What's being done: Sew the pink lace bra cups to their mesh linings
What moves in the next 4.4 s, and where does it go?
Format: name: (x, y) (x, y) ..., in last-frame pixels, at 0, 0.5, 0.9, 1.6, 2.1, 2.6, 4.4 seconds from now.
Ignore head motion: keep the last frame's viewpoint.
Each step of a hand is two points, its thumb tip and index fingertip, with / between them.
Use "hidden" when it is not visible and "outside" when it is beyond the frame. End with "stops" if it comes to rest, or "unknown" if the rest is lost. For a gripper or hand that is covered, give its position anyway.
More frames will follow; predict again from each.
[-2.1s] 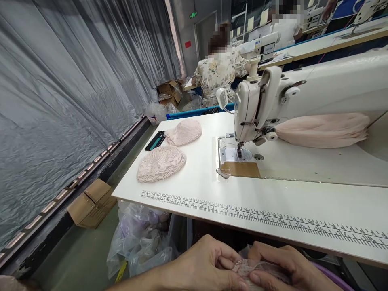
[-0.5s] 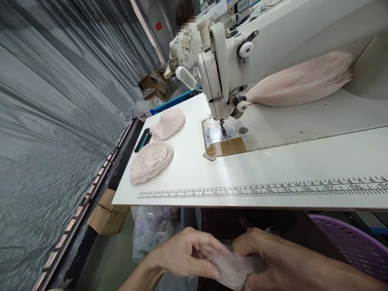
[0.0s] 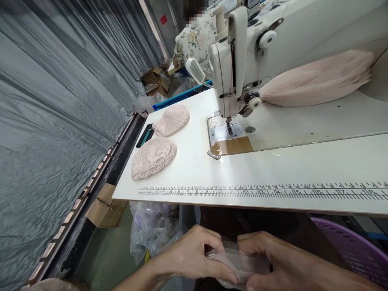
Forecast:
pink lace bra cup: (232, 268) (236, 272) (238, 281) (245, 290) (241, 283) (244, 287) (254, 289)
left hand: (247, 290)/(215, 271) outside/(238, 277) outside/(229, 279) outside/(235, 288) (234, 288)/(231, 278) outside/(238, 282) outside/(248, 278)
right hand: (251, 289)/(260, 279) (259, 280)/(249, 274) (264, 283)/(259, 284) outside outside/(264, 289) outside unknown

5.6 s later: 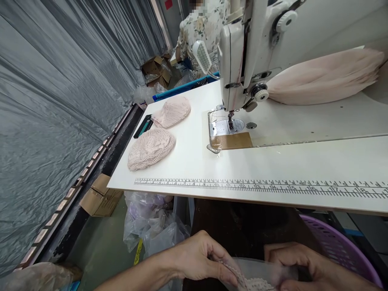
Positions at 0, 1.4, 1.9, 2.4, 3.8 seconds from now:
pink lace bra cup: (252, 282) (210, 236) (255, 164) (263, 173) (259, 166)
left hand: (247, 288)/(248, 279) (247, 246)/(231, 230) (245, 143)/(232, 151) (226, 186)/(236, 189) (224, 188)/(229, 189)

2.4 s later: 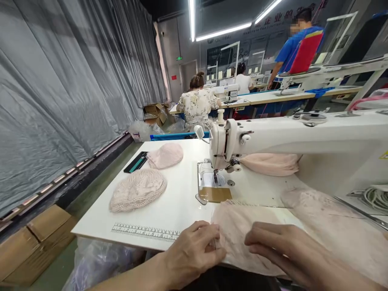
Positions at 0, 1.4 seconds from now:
pink lace bra cup: (246, 234) (242, 226)

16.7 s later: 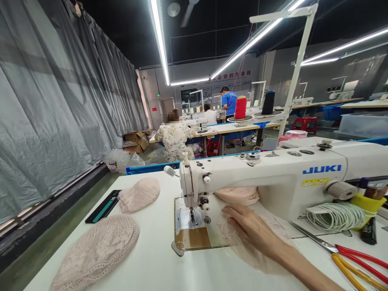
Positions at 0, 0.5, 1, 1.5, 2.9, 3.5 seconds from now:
sheer pink mesh lining: (255, 242) outside outside outside outside outside

